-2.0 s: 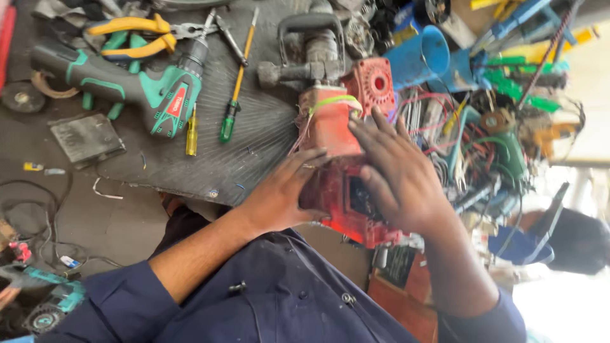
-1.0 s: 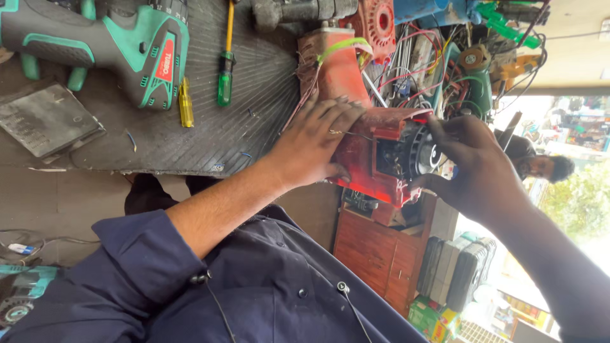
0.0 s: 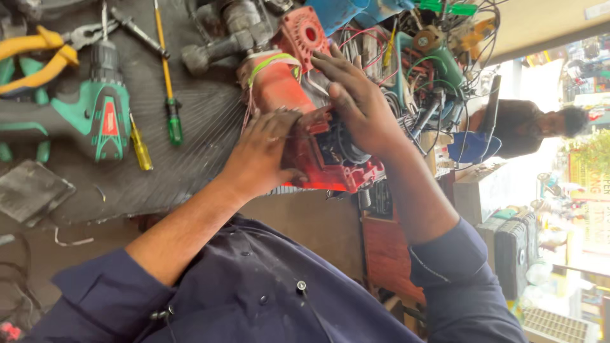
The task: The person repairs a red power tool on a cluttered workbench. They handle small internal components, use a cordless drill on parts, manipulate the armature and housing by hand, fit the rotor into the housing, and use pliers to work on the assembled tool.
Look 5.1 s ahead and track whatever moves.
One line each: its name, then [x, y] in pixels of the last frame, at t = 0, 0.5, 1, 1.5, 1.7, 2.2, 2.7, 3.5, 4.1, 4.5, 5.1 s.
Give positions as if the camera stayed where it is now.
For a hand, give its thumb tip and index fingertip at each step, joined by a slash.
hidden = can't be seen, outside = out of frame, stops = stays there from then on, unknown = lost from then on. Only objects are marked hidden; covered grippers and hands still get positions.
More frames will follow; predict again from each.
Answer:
left hand: [307, 178]/[302, 104] [300, 163]/[306, 111] [324, 154]/[337, 146] [315, 169]/[322, 163] [310, 157]/[321, 148] [309, 157]/[317, 147] [314, 151]/[314, 151] [321, 156]/[323, 151] [322, 157]/[324, 153] [322, 155]/[328, 143] [320, 147]/[334, 133]
right hand: [334, 94]/[321, 63] [366, 168]/[370, 110] [369, 165]/[384, 113] [345, 175]/[383, 140] [325, 169]/[380, 121] [319, 163]/[374, 117] [327, 162]/[378, 118] [324, 163]/[380, 114] [325, 166]/[377, 115] [329, 165]/[384, 113] [335, 157]/[386, 112]

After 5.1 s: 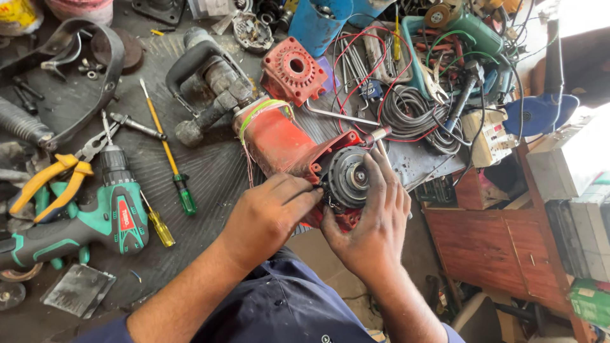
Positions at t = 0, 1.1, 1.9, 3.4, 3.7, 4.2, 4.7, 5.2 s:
left hand: [306, 210]/[317, 192] [303, 202]/[297, 188] [303, 201]/[308, 205] [297, 226]/[296, 214] [285, 219]/[283, 199] [289, 221]/[278, 206] [282, 224]/[286, 206] [262, 212]/[251, 201]
right hand: [330, 211]/[372, 155] [320, 215]/[356, 153] [319, 215]/[361, 155] [300, 239]/[306, 207] [289, 213]/[297, 204] [287, 210]/[296, 208] [291, 209]/[293, 209] [299, 217]/[295, 213]

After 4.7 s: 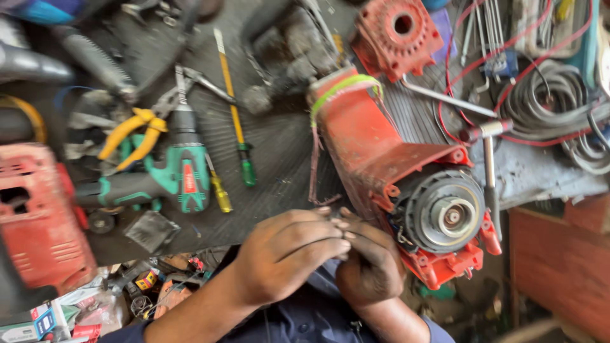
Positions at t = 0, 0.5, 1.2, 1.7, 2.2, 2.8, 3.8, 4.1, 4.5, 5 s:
yellow-handled long-nose pliers: [150, 120] [150, 120] [146, 119] [205, 222] [272, 241] [276, 244] [282, 252] [283, 251] [284, 250] [215, 187]
left hand: [334, 256]/[343, 242] [312, 243]/[303, 225] [137, 172]/[102, 134] [214, 244]/[206, 220] [263, 254]/[267, 220] [266, 252]/[265, 226] [269, 255]/[265, 237] [269, 256]/[265, 236] [273, 255]/[268, 235] [226, 215]/[206, 180]
right hand: [350, 231]/[352, 233] [357, 248]/[354, 240] [370, 258]/[364, 245] [360, 256]/[362, 244] [350, 247]/[357, 242] [351, 247]/[357, 242] [349, 251]/[357, 244] [350, 252]/[357, 242] [354, 251]/[358, 240] [356, 254]/[363, 249]

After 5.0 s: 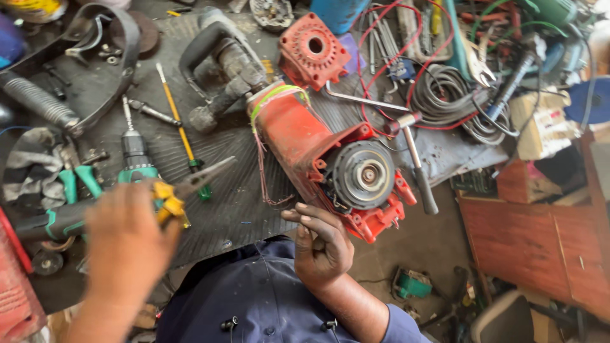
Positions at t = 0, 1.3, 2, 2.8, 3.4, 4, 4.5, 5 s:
yellow-handled long-nose pliers: [170, 200] [236, 261] [245, 262] [273, 253] [275, 253] [279, 251] [248, 243] [280, 212]
left hand: [181, 217]/[157, 183] [233, 284]/[240, 244] [249, 285]/[244, 250] [281, 272]/[264, 253] [283, 273]/[267, 256] [268, 278]/[266, 253] [244, 263]/[245, 231] [295, 218]/[285, 197]
right hand: [302, 224]/[307, 218] [310, 234]/[314, 229] [314, 236]/[322, 232] [306, 226]/[382, 145] [307, 227]/[383, 146] [313, 226]/[379, 147] [312, 221]/[377, 144] [320, 210]/[369, 148]

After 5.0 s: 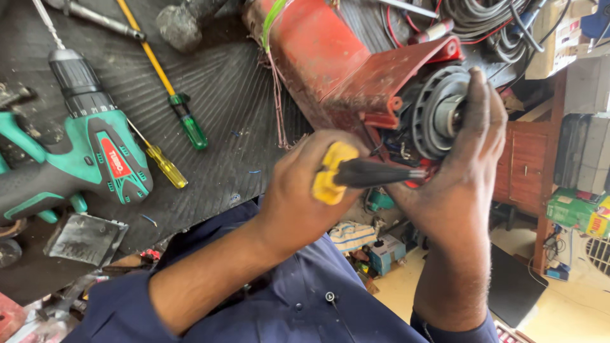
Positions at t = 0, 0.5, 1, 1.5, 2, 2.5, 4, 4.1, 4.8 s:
red demolition hammer with exposed rotor: [329, 67] [326, 66] [328, 67] [328, 63] [357, 49] [361, 55] [359, 52] [355, 58] [338, 59]
yellow-handled long-nose pliers: [338, 173] [352, 164] [365, 173] [347, 178] [354, 98] [349, 107] [315, 127] [295, 138] [254, 196]
left hand: [357, 180]/[347, 154] [367, 168]/[357, 142] [373, 163]/[367, 146] [370, 171]/[359, 145] [387, 130]/[373, 77] [400, 146]/[382, 77] [351, 143]/[335, 106] [332, 150]/[316, 117] [279, 192]/[260, 188]
right hand: [373, 162]/[484, 83] [365, 159]/[474, 86] [360, 157]/[475, 82] [384, 153]/[475, 90] [394, 157]/[480, 87] [402, 159]/[522, 81] [489, 139]/[478, 115] [482, 151]/[477, 129] [458, 82]/[451, 61]

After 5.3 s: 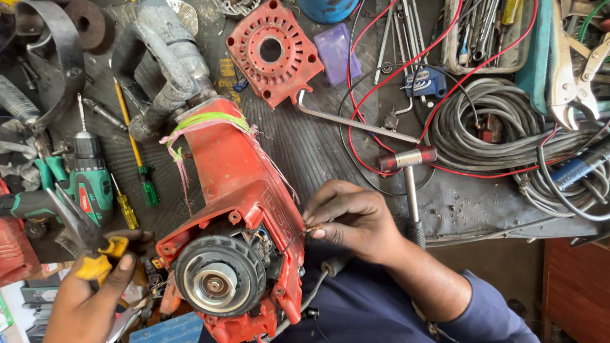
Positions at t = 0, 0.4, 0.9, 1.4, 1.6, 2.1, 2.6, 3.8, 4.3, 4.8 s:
red demolition hammer with exposed rotor: [229, 176] [229, 176] [229, 175] [233, 179] [233, 178] [233, 173] [231, 172] [231, 171] [224, 164] [216, 168]
yellow-handled long-nose pliers: [101, 255] [110, 258] [124, 239] [128, 242] [128, 244] [128, 235] [129, 235] [134, 255] [139, 253] [148, 244]
left hand: [130, 259]/[136, 239] [141, 261]/[139, 235] [153, 245]/[154, 218] [165, 250]/[165, 217] [170, 253]/[168, 216] [165, 241]/[168, 210] [161, 243]/[168, 210] [180, 260]/[174, 230] [183, 255]/[178, 224] [175, 252]/[179, 220]
right hand: [313, 235]/[310, 226] [282, 247]/[280, 243] [278, 247]/[280, 234] [276, 247]/[276, 231] [279, 252]/[281, 235] [282, 249]/[283, 226] [279, 247]/[281, 233] [280, 242]/[281, 234] [282, 244]/[273, 226] [265, 242]/[257, 213]

